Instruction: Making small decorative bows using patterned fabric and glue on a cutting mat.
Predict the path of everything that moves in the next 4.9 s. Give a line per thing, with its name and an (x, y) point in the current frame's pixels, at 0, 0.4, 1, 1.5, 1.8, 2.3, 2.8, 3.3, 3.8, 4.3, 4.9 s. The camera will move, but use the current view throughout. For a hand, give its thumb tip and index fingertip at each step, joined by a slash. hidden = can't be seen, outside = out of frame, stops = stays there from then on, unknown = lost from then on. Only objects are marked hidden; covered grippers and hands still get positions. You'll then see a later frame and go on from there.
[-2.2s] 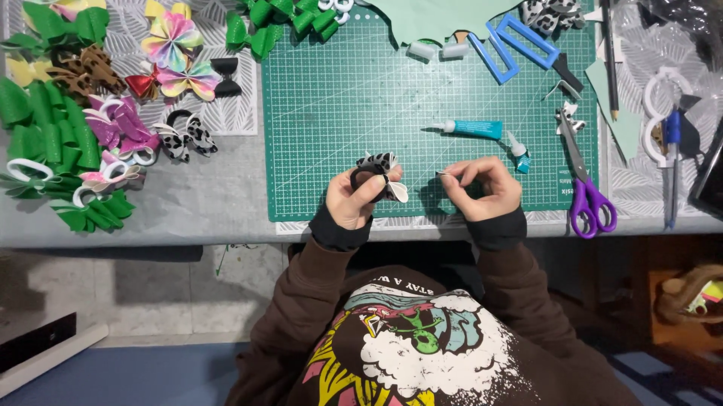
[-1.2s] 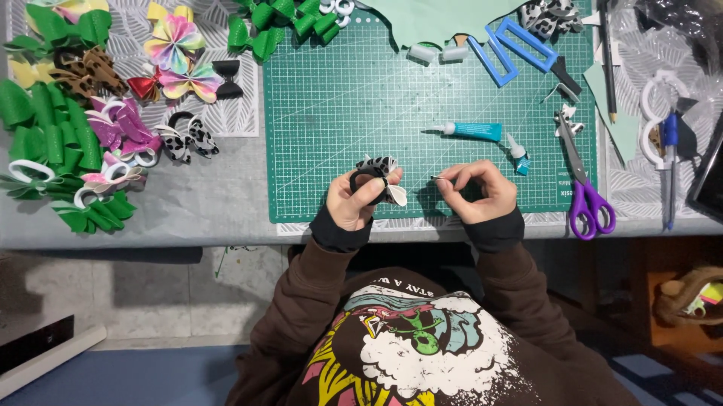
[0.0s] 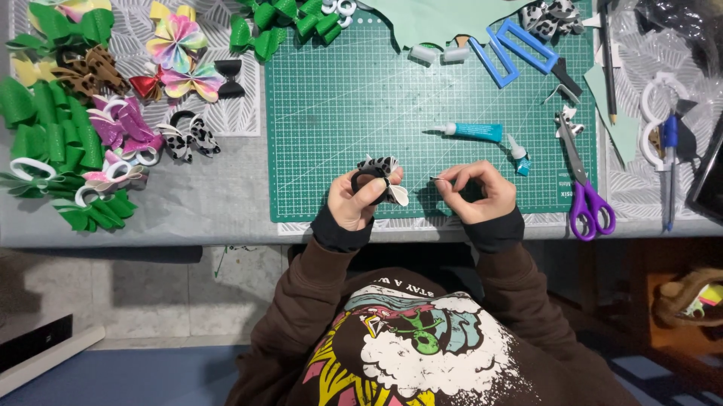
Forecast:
leopard-print butterfly bow on black hair tie: (378, 178) (379, 178) (380, 179) (379, 180) (398, 184) stops
small thin pin: (434, 179) (433, 179) (433, 179) (430, 181) (437, 182) (414, 193) hidden hidden hidden hidden hidden
left hand: (378, 184)/(391, 174) (378, 183)/(391, 174) (380, 184)/(391, 175) (380, 185)/(391, 176) (399, 197)/(401, 178) stops
right hand: (440, 183)/(459, 185) (440, 184)/(458, 186) (439, 183)/(458, 185) (437, 184)/(455, 187) (440, 186)/(460, 189) (419, 197)/(447, 197) (417, 193)/(444, 194) stops

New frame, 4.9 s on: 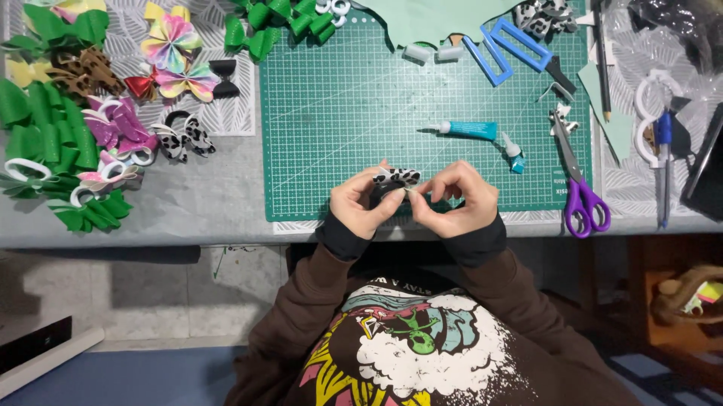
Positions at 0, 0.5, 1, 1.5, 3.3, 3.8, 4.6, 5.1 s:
leopard-print butterfly bow on black hair tie: (396, 180) (396, 181) (388, 179) stops
left hand: (399, 194)/(397, 182) (399, 193)/(399, 178) (391, 187)/(394, 171) stops
right hand: (413, 194)/(438, 196) (413, 189)/(439, 194) (433, 175)/(451, 173) (428, 178)/(436, 168) unknown

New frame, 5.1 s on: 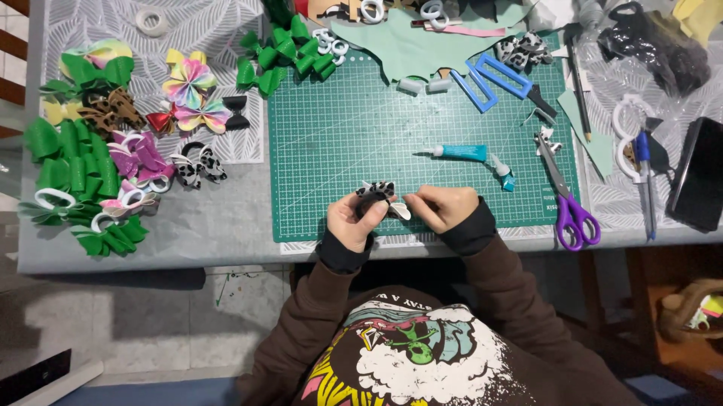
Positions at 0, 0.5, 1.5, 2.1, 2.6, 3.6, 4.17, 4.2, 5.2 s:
right hand: (408, 198)/(418, 206) (405, 199)/(417, 205) (405, 200)/(416, 205) (406, 200)/(415, 205) (406, 200)/(415, 204) (404, 209)/(411, 194) (392, 206)/(402, 191) (392, 206)/(402, 191) (419, 201)/(428, 186)

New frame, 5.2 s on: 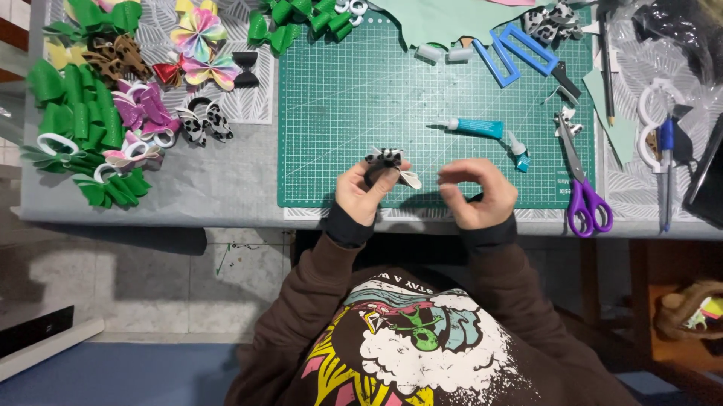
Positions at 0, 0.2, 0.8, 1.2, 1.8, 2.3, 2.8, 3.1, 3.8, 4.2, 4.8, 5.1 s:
leopard-print butterfly bow on black hair tie: (387, 165) (374, 158) (380, 171) (378, 167) (383, 174) (387, 175) (387, 174) (405, 192) (409, 183) (409, 184) (395, 185) (320, 169)
full teal glue tube: (474, 126) (474, 126) (469, 121) (477, 112) stops
left hand: (393, 173)/(397, 160) (381, 168)/(385, 156) (387, 180)/(386, 165) (383, 176)/(382, 158) (386, 181)/(380, 155) (391, 185)/(390, 173) (392, 185)/(387, 171) (383, 197)/(393, 177) (367, 177)/(365, 141) (381, 179)/(386, 162) (394, 196)/(388, 158) (319, 174)/(300, 144)
right hand: (439, 184)/(450, 168) (469, 161)/(478, 156) (464, 130)/(465, 111) (447, 134)/(450, 116) (426, 181)/(432, 183) (420, 182)/(427, 181) (423, 185)/(428, 182) (439, 189)/(426, 190) (427, 191)/(426, 173) (427, 192)/(428, 170) (415, 198)/(415, 170) (409, 198)/(413, 165)

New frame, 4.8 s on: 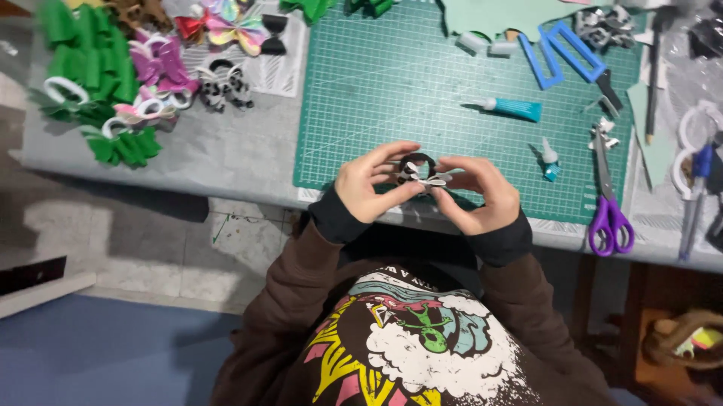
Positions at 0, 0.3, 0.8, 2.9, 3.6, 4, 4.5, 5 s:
leopard-print butterfly bow on black hair tie: (420, 175) (339, 148) (219, 115) (249, 115) stops
bunch of small leopard-print bows: (604, 26) (604, 26) (604, 26) hidden (433, 128) stops
left hand: (416, 187)/(415, 146) (338, 153)/(323, 118) (237, 116)/(190, 90) (387, 141)/(389, 136) (420, 173)/(412, 139) (426, 180)/(428, 159) (438, 188)/(433, 155) (431, 180)/(432, 159)
right hand: (436, 192)/(442, 163) (429, 191)/(440, 156) (454, 201)/(465, 174) unknown

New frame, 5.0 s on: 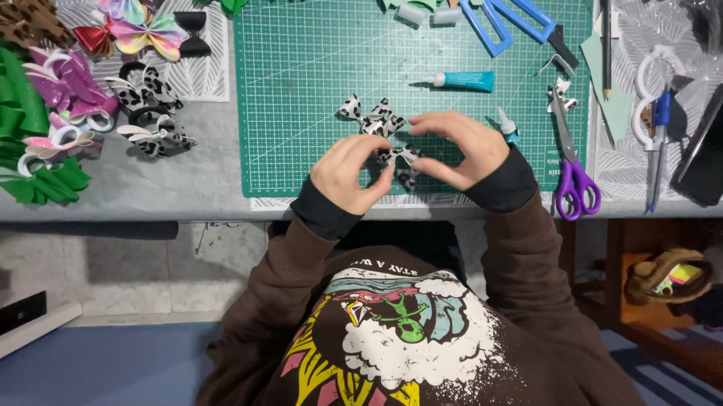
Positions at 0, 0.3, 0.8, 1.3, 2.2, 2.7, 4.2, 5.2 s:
crumpled teal glue tube with white nozzle: (508, 126) (508, 126) (508, 126) (508, 126) (508, 126) (508, 126) (424, 196) (422, 197)
small leopard-print bow: (399, 155) (396, 152) (386, 157) (362, 146) stops
small leopard-print bow: (407, 176) (407, 176) (407, 176) (414, 169) (417, 148) stops
left hand: (389, 165)/(386, 143) (384, 163)/(385, 146) (371, 150)/(377, 143) (369, 162)/(353, 142) (380, 174)/(373, 160) (370, 187)/(370, 178) (425, 201)/(439, 182) (428, 200)/(446, 175)
right hand: (415, 161)/(415, 127) (413, 162)/(412, 137) (426, 151)/(424, 123) (428, 176)/(416, 151) (430, 156)/(428, 132) (485, 87)/(491, 66) (433, 204)/(435, 188) (440, 194)/(445, 187)

